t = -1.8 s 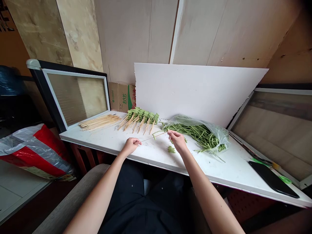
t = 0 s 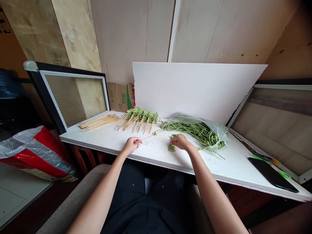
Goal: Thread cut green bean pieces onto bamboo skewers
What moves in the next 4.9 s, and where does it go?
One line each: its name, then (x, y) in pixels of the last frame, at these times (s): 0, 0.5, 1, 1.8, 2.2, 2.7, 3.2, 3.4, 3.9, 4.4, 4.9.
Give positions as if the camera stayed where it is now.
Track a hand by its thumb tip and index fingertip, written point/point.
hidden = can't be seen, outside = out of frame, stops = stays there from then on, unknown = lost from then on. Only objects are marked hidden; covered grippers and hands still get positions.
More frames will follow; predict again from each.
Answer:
cut green bean piece: hidden (169, 141) (171, 132) (170, 132) (173, 130) (181, 133) hidden hidden hidden hidden hidden
cut green bean piece: hidden hidden hidden hidden hidden hidden (171, 148) (172, 146) (171, 134) (169, 133) (169, 133)

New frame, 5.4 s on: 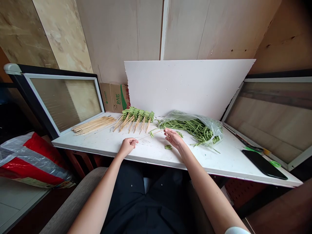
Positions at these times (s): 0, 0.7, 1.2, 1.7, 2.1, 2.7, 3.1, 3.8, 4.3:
cut green bean piece: (165, 131) (164, 131) (162, 131) (161, 129) (162, 128) (161, 128) stops
right hand: (165, 130)/(165, 129) (164, 130)/(164, 129) (163, 130)/(163, 131) (162, 129)/(162, 129) (163, 127)/(163, 128) (161, 128)/(161, 127) (161, 127)/(161, 127) (160, 128)/(160, 128) (159, 129)/(159, 129)

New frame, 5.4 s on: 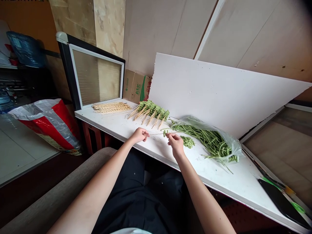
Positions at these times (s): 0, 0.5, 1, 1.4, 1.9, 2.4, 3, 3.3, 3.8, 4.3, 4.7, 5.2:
cut green bean piece: hidden hidden hidden hidden (179, 149) (179, 140) (179, 132) (180, 131) (176, 132) stops
right hand: (167, 133)/(168, 135) (167, 133)/(167, 136) (166, 133)/(166, 134) (166, 134)/(168, 131) (180, 150)/(183, 146) (178, 142)/(180, 141) (181, 133)/(179, 132) stops

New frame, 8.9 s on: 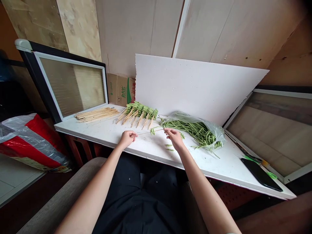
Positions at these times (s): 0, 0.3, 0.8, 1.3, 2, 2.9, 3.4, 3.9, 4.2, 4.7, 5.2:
cut green bean piece: (165, 129) (165, 128) (164, 128) (163, 129) (163, 130) (157, 133) stops
cut green bean piece: hidden hidden hidden hidden hidden hidden hidden (168, 147) (169, 145) (168, 131) (167, 131)
right hand: (165, 129)/(164, 131) (166, 128)/(164, 129) (164, 128)/(164, 130) (164, 128)/(163, 130) (163, 129)/(163, 131) (157, 132)/(157, 136) (157, 133)/(157, 135) (169, 148)/(168, 145) (168, 147)/(169, 144) (168, 132)/(168, 133) (168, 132)/(167, 132)

